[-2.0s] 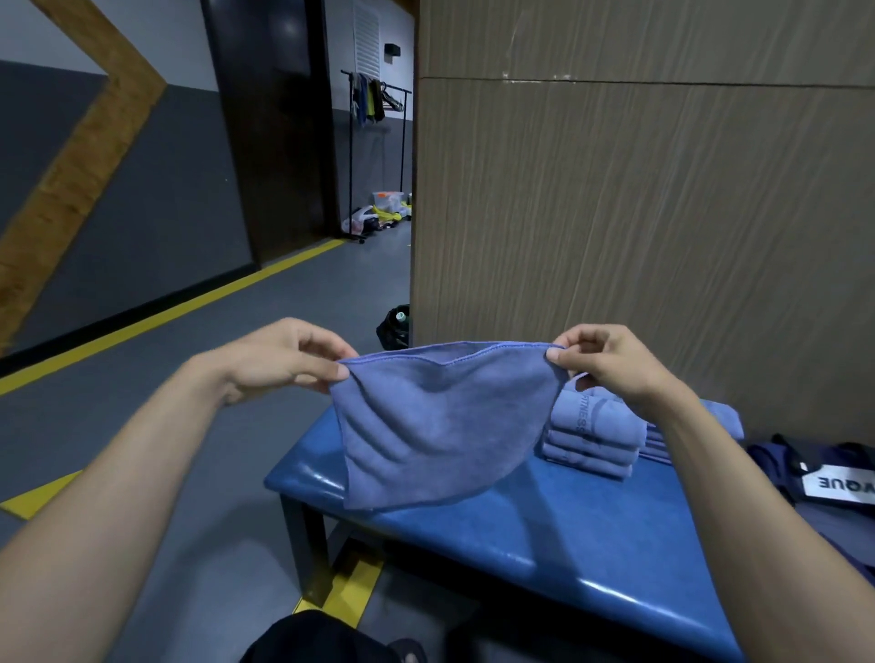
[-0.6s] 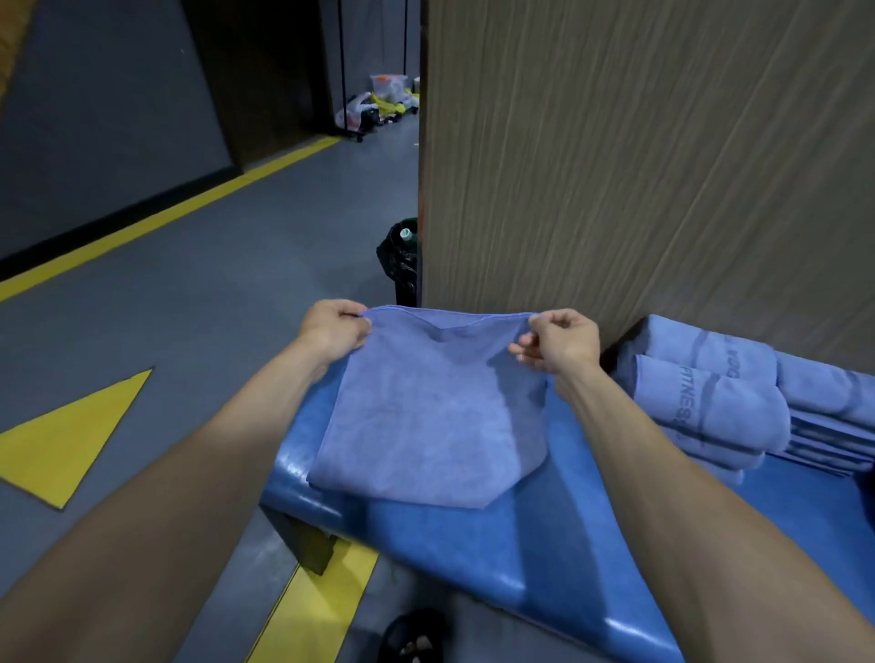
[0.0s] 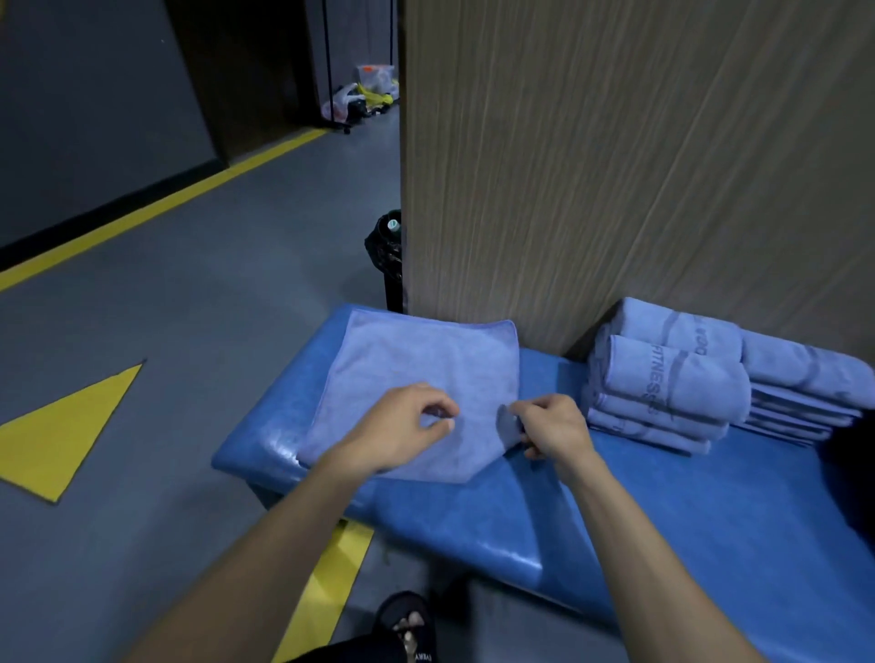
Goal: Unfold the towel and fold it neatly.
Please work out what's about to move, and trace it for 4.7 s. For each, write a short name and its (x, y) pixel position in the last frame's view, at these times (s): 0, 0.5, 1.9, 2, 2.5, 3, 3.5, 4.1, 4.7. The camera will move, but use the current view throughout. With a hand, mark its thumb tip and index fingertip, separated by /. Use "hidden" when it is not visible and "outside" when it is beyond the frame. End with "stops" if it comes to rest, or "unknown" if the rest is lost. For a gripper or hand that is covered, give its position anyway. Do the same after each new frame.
lavender-blue Yoga Fitness towel: (417, 394) (422, 397) (423, 400) (423, 399) (426, 403) (434, 434) (422, 436) stops
left hand: (446, 423)/(452, 416) (447, 425)/(455, 412) (455, 426)/(463, 416) (455, 426)/(463, 416) (446, 426)/(453, 410) (408, 445)/(414, 436) (381, 340)/(392, 331) (376, 336)/(387, 326) (373, 335)/(385, 329)
right hand: (514, 410)/(521, 427) (499, 431)/(517, 446) (493, 457)/(505, 457) (502, 471)/(520, 474) (505, 439)/(526, 465) (518, 449)/(539, 476) (516, 366)/(528, 367) (507, 384)/(521, 379) (532, 342)/(534, 348)

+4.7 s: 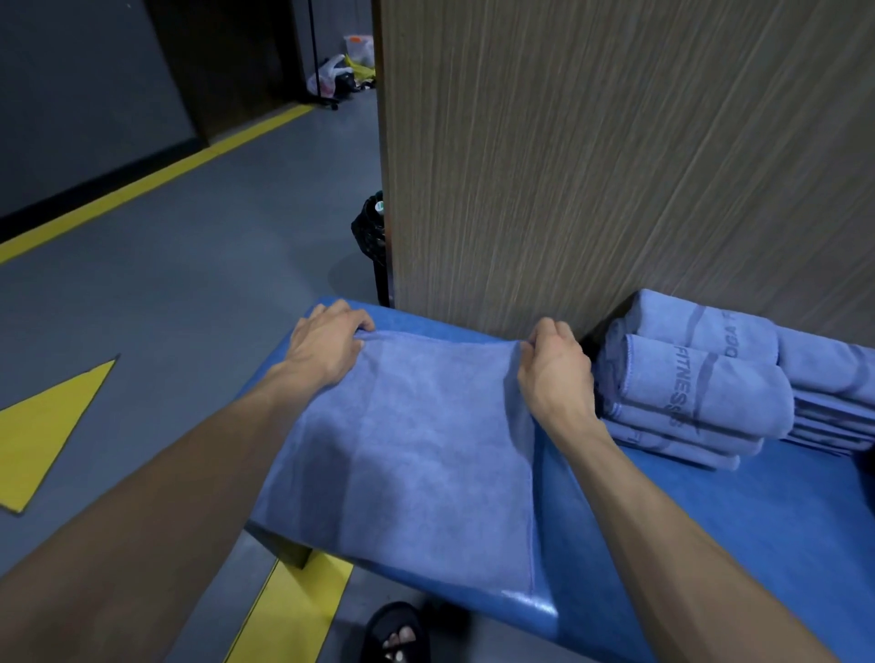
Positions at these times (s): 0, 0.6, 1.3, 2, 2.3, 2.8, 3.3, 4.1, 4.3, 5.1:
lavender-blue Yoga Fitness towel: (412, 448) (416, 441) (412, 446) (401, 456) (424, 457) (415, 426) (405, 467) (405, 487) (407, 485) (551, 597)
left hand: (354, 334)/(369, 327) (363, 331)/(362, 329) (328, 342)/(326, 340) (199, 286)/(226, 304) (287, 301)/(274, 314) (285, 309)/(284, 315) (264, 439)/(266, 444) (259, 551)/(267, 525) (262, 531)/(270, 521) (381, 479)/(410, 489)
right hand: (535, 342)/(538, 349) (503, 351)/(515, 359) (508, 325)/(524, 339) (705, 286)/(701, 305) (558, 335)/(560, 331) (542, 339)/(555, 333) (568, 472)/(551, 467) (534, 580)/(533, 557) (515, 561)/(522, 541) (755, 555)/(744, 551)

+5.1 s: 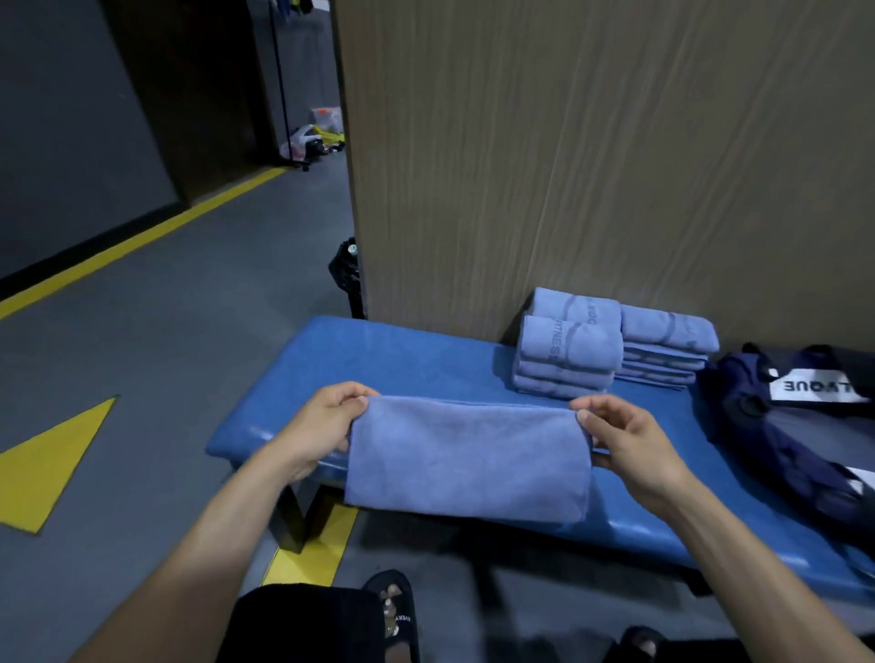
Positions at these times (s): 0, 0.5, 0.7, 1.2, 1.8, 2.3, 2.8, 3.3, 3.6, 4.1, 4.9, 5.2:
lavender-blue Yoga Fitness towel: (468, 458) (516, 463) (513, 462) (514, 460) (512, 459) (513, 462) (512, 463) (518, 467) (522, 469) (550, 485) (540, 471) (543, 452)
left hand: (360, 402)/(379, 408) (430, 397)/(440, 401) (430, 393)/(439, 395) (438, 390)/(439, 383) (601, 470)/(618, 454) (617, 447)/(616, 450) (615, 444)/(608, 445) (622, 437)/(619, 445) (632, 447)/(628, 450) (535, 422)/(525, 424) (488, 421)/(478, 415) (494, 404)/(497, 388)
right hand: (579, 417)/(572, 415) (608, 429)/(610, 432) (593, 441)/(617, 455) (601, 494)/(625, 491) (611, 526)/(631, 512) (603, 527)/(621, 529) (612, 524)/(627, 544) (617, 534)/(634, 556) (623, 542)/(639, 568) (651, 518)/(686, 557) (622, 458)/(647, 469) (621, 432)/(638, 435)

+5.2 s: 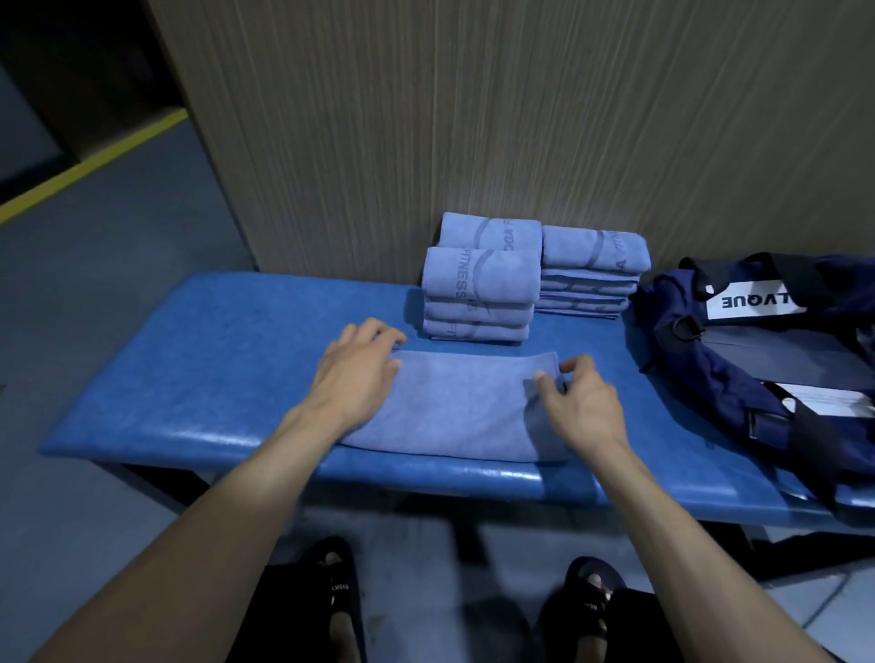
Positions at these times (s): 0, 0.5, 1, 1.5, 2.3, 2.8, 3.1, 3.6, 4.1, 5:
lavender-blue Yoga Fitness towel: (458, 406) (455, 405) (455, 405) (455, 405) (453, 409) (412, 387) (339, 330) (299, 328) (297, 318) (306, 373)
left hand: (396, 357)/(401, 338) (442, 404)/(445, 364) (481, 422)/(481, 372) (392, 380)/(392, 347) (473, 475)/(485, 421) (466, 470)/(427, 369) (335, 354)/(288, 306) (199, 188)/(202, 191) (239, 385)/(248, 371) (268, 466)/(258, 457)
right hand: (542, 374)/(563, 376) (572, 414)/(588, 449) (507, 394)/(510, 360) (543, 395)/(550, 356) (519, 374)/(540, 382) (480, 310)/(466, 298) (391, 245)/(376, 241) (328, 153)/(323, 155) (349, 361)/(344, 355) (343, 473)/(336, 447)

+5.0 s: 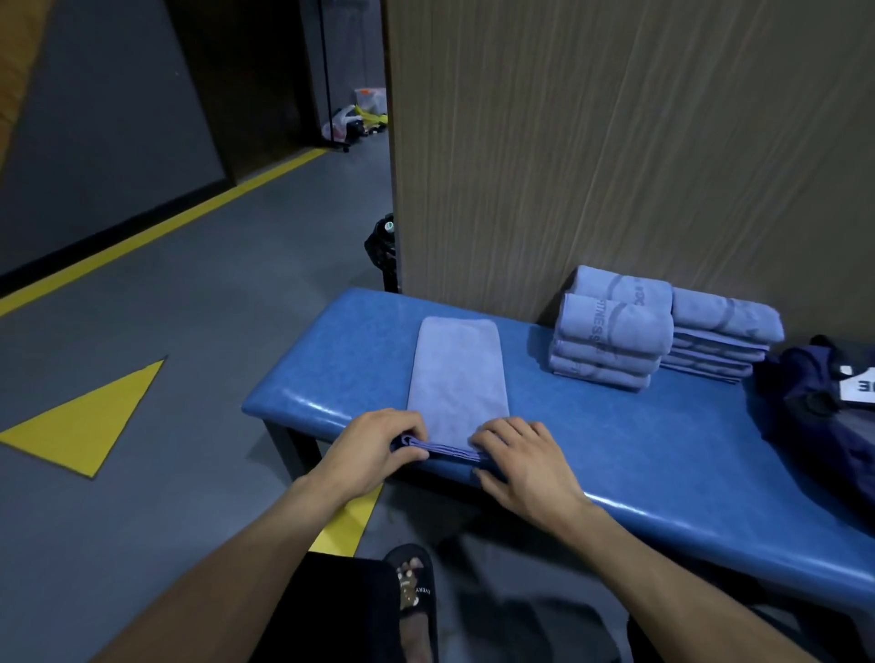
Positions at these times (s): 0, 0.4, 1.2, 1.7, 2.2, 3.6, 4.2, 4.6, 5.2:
lavender-blue Yoga Fitness towel: (458, 383) (459, 383) (458, 380) (458, 378) (464, 381) (463, 394) (470, 415) stops
left hand: (428, 452)/(422, 444) (430, 415)/(421, 421) (429, 397)/(420, 397) (410, 435)/(425, 410) (427, 414)/(425, 416) (429, 440)/(431, 402) (427, 420)/(422, 432) (426, 389)/(416, 425) (432, 400)/(415, 417)
right hand: (484, 472)/(478, 449) (497, 424)/(495, 427) (493, 401)/(501, 397) (486, 433)/(486, 416) (505, 426)/(493, 415) (499, 411)/(493, 409) (510, 441)/(499, 417) (513, 399)/(521, 417) (502, 402)/(521, 418)

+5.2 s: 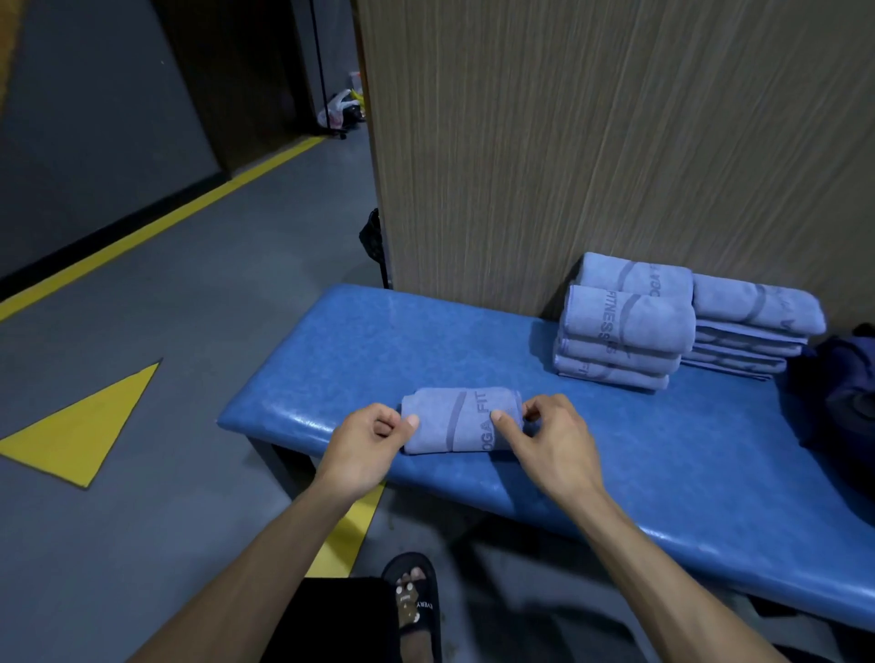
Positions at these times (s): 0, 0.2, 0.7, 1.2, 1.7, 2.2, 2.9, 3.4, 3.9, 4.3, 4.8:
lavender-blue Yoga Fitness towel: (461, 420) (461, 417) (465, 416) (468, 418) (470, 421) (463, 433) (465, 445) (496, 420) (595, 462) (686, 466) (755, 445)
left hand: (420, 413)/(403, 431) (419, 403)/(403, 426) (403, 394)/(390, 431) (418, 424)/(416, 411) (409, 399)/(414, 417) (429, 413)/(410, 406) (447, 433)/(428, 432) (484, 407)/(463, 396) (586, 441)/(582, 415) (704, 378)/(690, 396) (714, 372)/(715, 391)
right hand: (499, 413)/(521, 430) (503, 413)/(515, 431) (520, 398)/(527, 431) (521, 397)/(524, 424) (511, 398)/(526, 430) (511, 396)/(529, 433) (510, 404)/(536, 439) (537, 413)/(559, 404) (594, 453)/(606, 419) (705, 430)/(708, 468) (801, 422)/(788, 440)

